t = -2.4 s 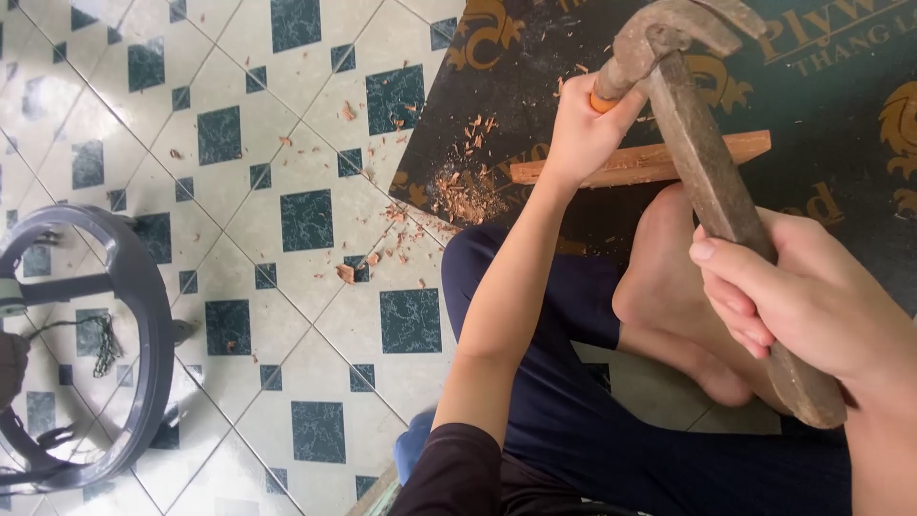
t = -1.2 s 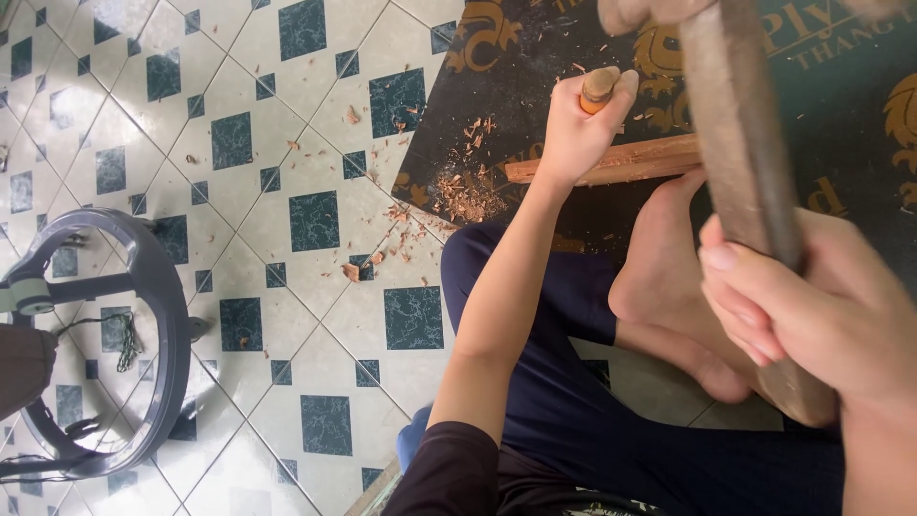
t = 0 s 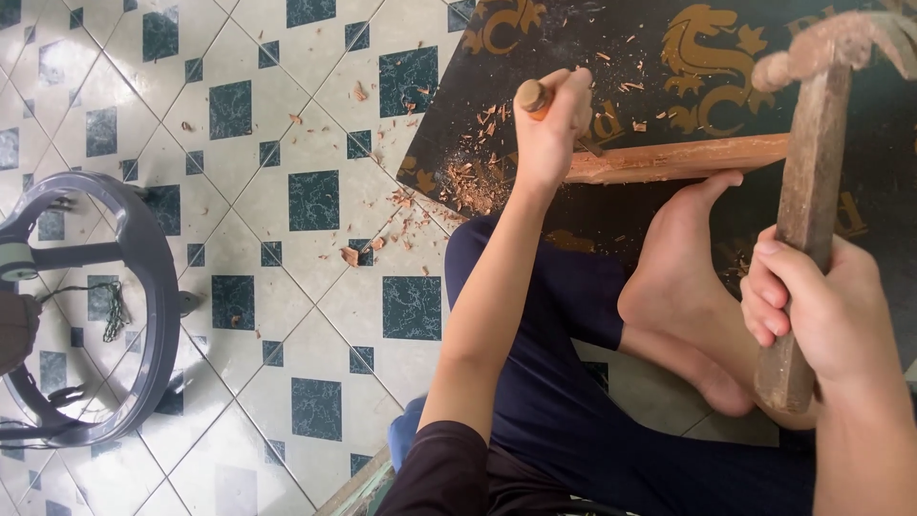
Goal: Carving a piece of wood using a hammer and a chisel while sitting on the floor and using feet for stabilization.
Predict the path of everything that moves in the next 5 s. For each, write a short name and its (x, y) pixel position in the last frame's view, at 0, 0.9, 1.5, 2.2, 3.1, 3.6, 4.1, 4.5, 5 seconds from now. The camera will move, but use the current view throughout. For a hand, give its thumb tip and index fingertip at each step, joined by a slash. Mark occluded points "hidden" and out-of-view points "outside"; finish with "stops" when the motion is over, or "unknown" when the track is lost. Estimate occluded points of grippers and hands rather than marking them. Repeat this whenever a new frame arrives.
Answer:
claw hammer with wooden handle: (812, 186) (761, 249) (758, 248) (774, 254) (855, 274) (859, 277) (651, 256) (683, 234) (644, 233)
chisel with orange wooden handle: (553, 118) (555, 164) (575, 147) (510, 185) (521, 222) (509, 171) stops
reddish-brown wood block: (673, 161) (673, 161) (673, 161) (668, 170) (666, 187) (663, 156) (672, 158) (657, 162) (665, 158)
left hand: (586, 73)/(562, 126) (565, 121)/(562, 172) (592, 100)/(578, 154) (553, 185)/(556, 183) (560, 225)/(565, 211) (538, 168)/(560, 156) (552, 182)/(563, 157) stops
right hand: (759, 241)/(758, 256) (721, 274)/(738, 315) (720, 273)/(721, 283) (724, 281)/(729, 295) (802, 294)/(796, 299) (799, 297)/(793, 304) (626, 278)/(641, 320) (654, 257)/(667, 299) (620, 262)/(624, 283)

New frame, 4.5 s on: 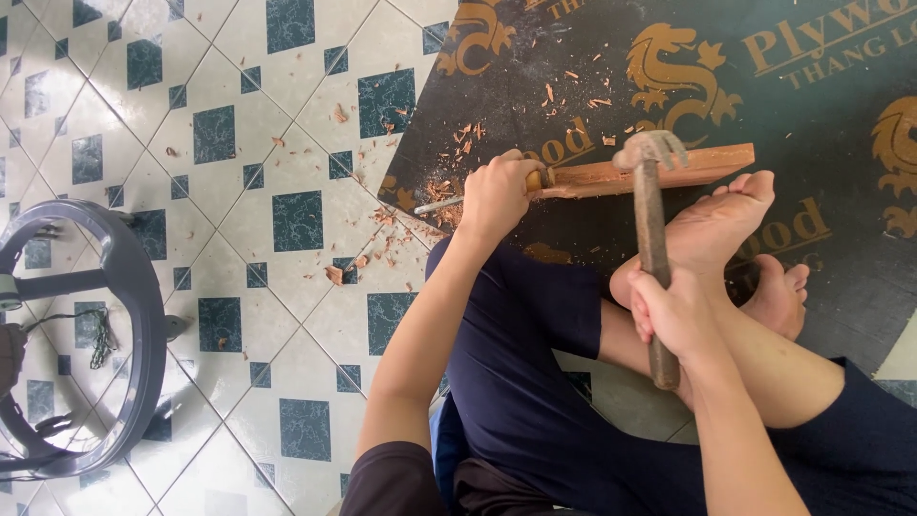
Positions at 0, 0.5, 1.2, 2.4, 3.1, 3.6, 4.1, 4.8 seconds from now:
claw hammer with wooden handle: (652, 247) (615, 247) (705, 245) (756, 239) (837, 268) (838, 269) (839, 267) (690, 235)
chisel with orange wooden handle: (487, 192) (485, 191) (483, 187) (486, 190) (485, 191) (515, 156) (534, 147) (574, 147)
left hand: (531, 194)/(538, 173) (531, 194)/(539, 172) (533, 189)/(526, 183) (535, 189)/(528, 184) (527, 190)/(536, 173) (573, 115)/(517, 156) (576, 103)/(536, 144) (620, 113)/(584, 148)
right hand: (626, 269)/(640, 310) (594, 275)/(598, 295) (678, 274)/(679, 293) (710, 263)/(718, 286) (821, 250)/(802, 267) (820, 250)/(802, 267) (826, 253)/(807, 269) (645, 289)/(655, 309)

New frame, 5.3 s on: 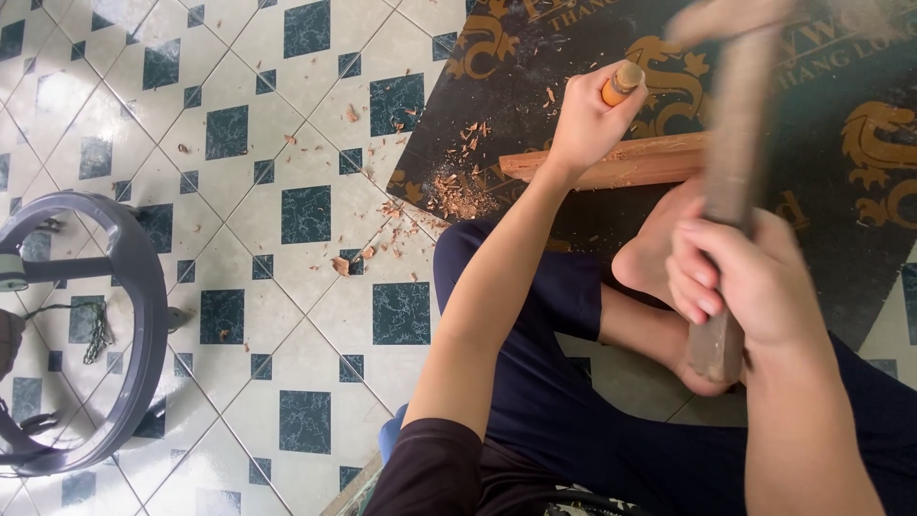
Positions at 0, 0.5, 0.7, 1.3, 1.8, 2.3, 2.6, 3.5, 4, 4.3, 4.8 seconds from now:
claw hammer with wooden handle: (734, 172) (765, 167) (765, 168) (813, 157) (732, 177) (778, 185) (759, 208) (831, 311) (811, 298) (822, 331) (809, 313)
chisel with orange wooden handle: (599, 112) (616, 106) (616, 102) (616, 108) (613, 111) (513, 108) (494, 127) (502, 136) (524, 142) (528, 138) (619, 174)
reddish-brown wood block: (623, 163) (623, 163) (623, 163) (623, 163) (623, 163) (623, 163) (623, 163) (611, 141) (627, 181) (616, 180) (616, 180)
left hand: (642, 87)/(614, 108) (659, 88)/(630, 104) (663, 83)/(633, 102) (659, 94)/(629, 106) (658, 97)/(631, 111) (537, 64)/(524, 107) (529, 94)/(503, 122) (521, 134)/(527, 137) (543, 147)/(548, 160) (565, 141)/(565, 138) (660, 170)/(635, 181)
right hand: (683, 227)/(691, 237) (713, 211)/(737, 247) (708, 224)/(722, 235) (738, 211)/(749, 223) (687, 218)/(723, 266) (731, 230)/(730, 237) (723, 270)/(702, 272) (744, 446)/(737, 356) (777, 389)/(748, 333) (798, 419)/(768, 348) (771, 332)/(753, 336)

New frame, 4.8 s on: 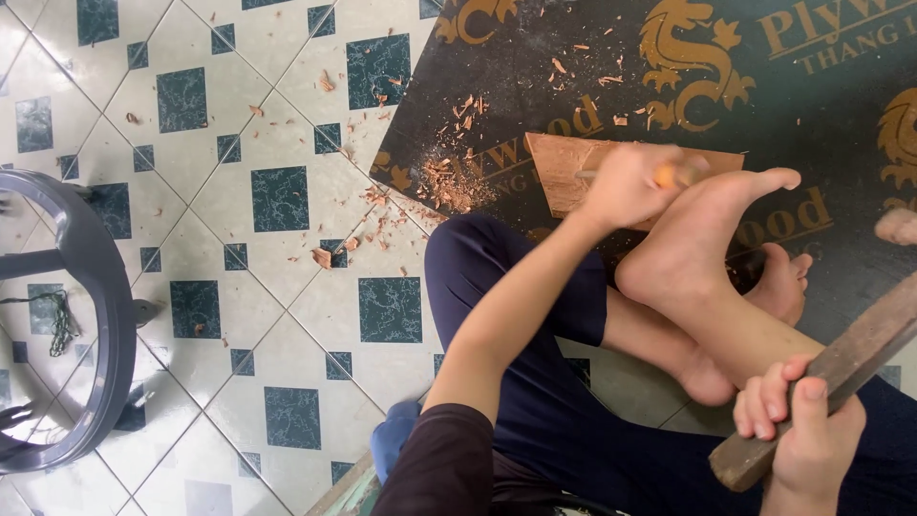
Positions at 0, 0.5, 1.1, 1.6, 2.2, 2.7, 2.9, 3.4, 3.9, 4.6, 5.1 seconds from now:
claw hammer with wooden handle: (853, 358) (842, 336) (833, 335) (809, 318) (800, 307) (770, 290) (726, 297) (805, 318) (726, 311) (791, 315) (720, 317)
chisel with orange wooden handle: (640, 176) (640, 208) (634, 210) (636, 201) (636, 197) (620, 199) (616, 204) (631, 203) (629, 202) (623, 209) (620, 206)
left hand: (689, 175)/(659, 186) (694, 209)/(689, 203) (685, 212)/(669, 218) (692, 197)/(677, 207) (680, 192)/(672, 201) (661, 194)/(653, 203) (660, 199)/(655, 206) (676, 195)/(658, 212) (677, 199)/(663, 210) (676, 200)/(654, 217) (670, 204)/(654, 216)
right hand: (808, 378)/(782, 374) (813, 322)/(799, 333) (812, 319)/(798, 332) (763, 338)/(756, 339) (748, 334)/(760, 368) (724, 324)/(730, 339) (695, 319)/(706, 340) (757, 351)/(750, 368) (690, 334)/(698, 350) (738, 348)/(743, 362) (683, 336)/(706, 367)

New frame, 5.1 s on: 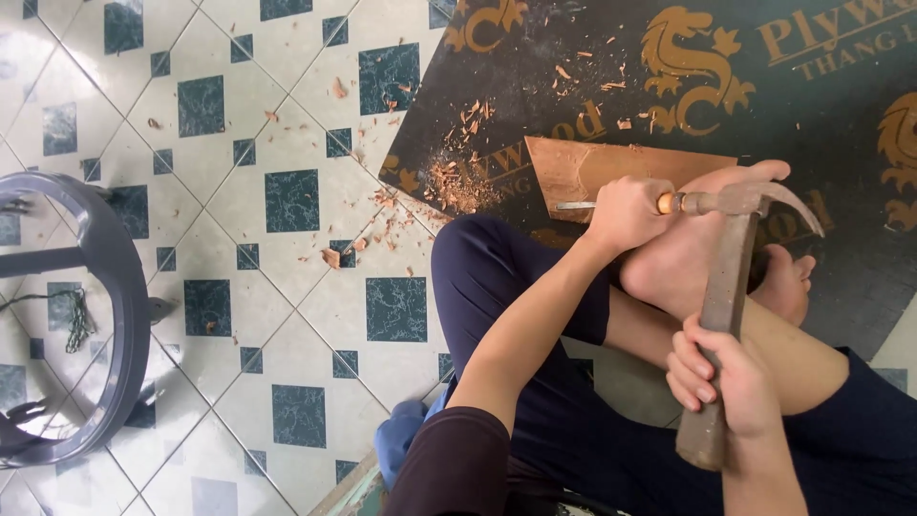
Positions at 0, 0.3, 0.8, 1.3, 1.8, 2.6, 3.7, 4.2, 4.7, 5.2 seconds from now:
claw hammer with wooden handle: (722, 308) (727, 306) (791, 297) (720, 302) (724, 301) (749, 293) (737, 292) (732, 296) (699, 300) (714, 299)
chisel with orange wooden handle: (625, 205) (625, 199) (622, 200) (620, 201) (618, 200) (619, 196) (615, 200) stops
left hand: (674, 203)/(659, 215) (670, 196)/(654, 210) (669, 197)/(653, 209) (673, 198)/(654, 207) (668, 197)/(650, 205) (673, 193)/(649, 204) (668, 196)/(644, 206) (657, 195)/(643, 202) (649, 198)/(637, 206) (656, 193)/(633, 207)
right hand: (686, 327)/(709, 358) (692, 329)/(715, 360) (732, 332)/(742, 353) (686, 324)/(705, 355) (691, 321)/(702, 342) (701, 325)/(709, 338) (694, 323)/(701, 333) (693, 319)/(712, 345) (667, 326)/(680, 337) (677, 320)/(691, 337)

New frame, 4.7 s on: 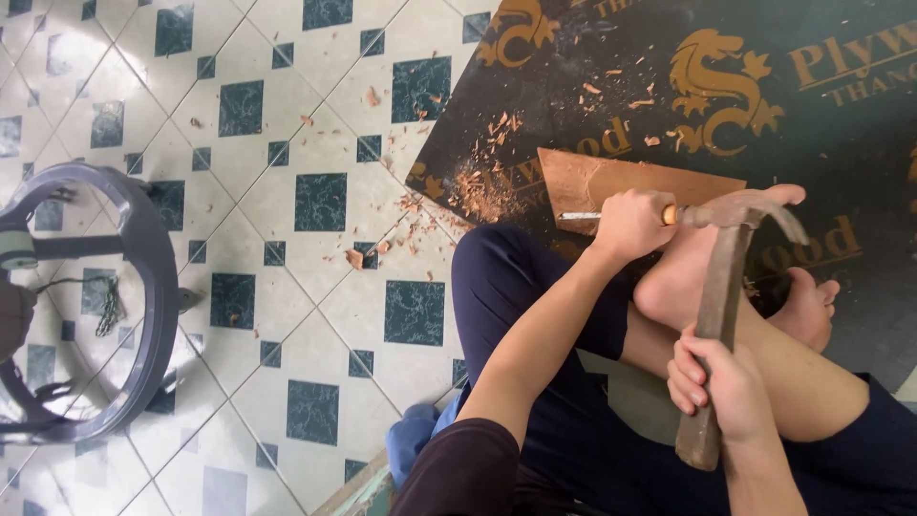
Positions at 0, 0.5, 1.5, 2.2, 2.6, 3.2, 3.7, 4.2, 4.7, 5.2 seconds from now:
claw hammer with wooden handle: (716, 318) (732, 317) (840, 303) (853, 300) (865, 300) (873, 297) (867, 299) (859, 297) (839, 298) (827, 310)
chisel with orange wooden handle: (626, 216) (629, 217) (632, 217) (625, 209) (507, 207) (553, 206) (557, 208) (640, 242) (665, 242) (653, 233)
reddish-brown wood block: (638, 183) (638, 183) (638, 183) (638, 183) (645, 201) (676, 204) stops
left hand: (669, 217)/(656, 224) (676, 213)/(652, 226) (685, 224)/(675, 227) (664, 217)/(650, 225) (568, 189)/(527, 173) (597, 205)/(591, 147) (626, 203)/(610, 164) (705, 274)/(670, 259) (730, 256)/(695, 248) (713, 235)/(679, 239)
right hand: (682, 343)/(695, 354) (693, 337)/(707, 354) (816, 310)/(798, 320) (827, 300)/(811, 311) (833, 296)/(824, 310) (836, 295)/(828, 308) (834, 292)/(824, 303) (825, 293)/(819, 306) (819, 295)/(804, 307) (831, 289)/(816, 296)

